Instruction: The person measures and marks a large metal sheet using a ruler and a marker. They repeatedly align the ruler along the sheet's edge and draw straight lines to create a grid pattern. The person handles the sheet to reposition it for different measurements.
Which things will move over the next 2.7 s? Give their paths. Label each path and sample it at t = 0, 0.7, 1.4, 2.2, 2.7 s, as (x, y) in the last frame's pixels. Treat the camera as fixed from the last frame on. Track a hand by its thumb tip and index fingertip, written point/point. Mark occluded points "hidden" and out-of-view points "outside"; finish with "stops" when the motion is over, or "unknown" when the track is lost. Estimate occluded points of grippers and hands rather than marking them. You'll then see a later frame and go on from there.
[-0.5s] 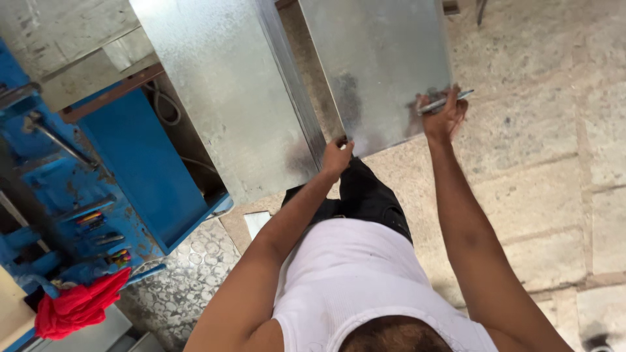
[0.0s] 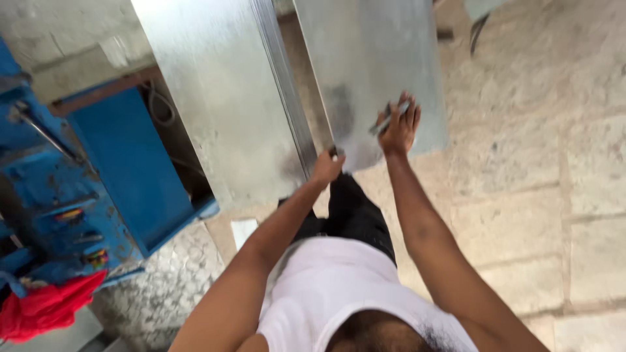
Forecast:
plain galvanized metal sheet: (370, 76) (371, 69) (263, 104) (246, 128) (229, 128)
grey marker pen: (390, 117) (433, 120) (336, 156) (291, 175) (266, 173)
small blue and white tape measure: (335, 154) (331, 174) (275, 177) (219, 181) (230, 182)
left hand: (344, 153)/(336, 146) (341, 168)/(336, 155) (251, 192)/(244, 183) (233, 184)/(215, 170) (241, 190)/(225, 153)
right hand: (382, 112)/(393, 103) (424, 109)/(438, 104) (325, 153)/(334, 151) (282, 174)/(288, 169) (249, 178)/(258, 169)

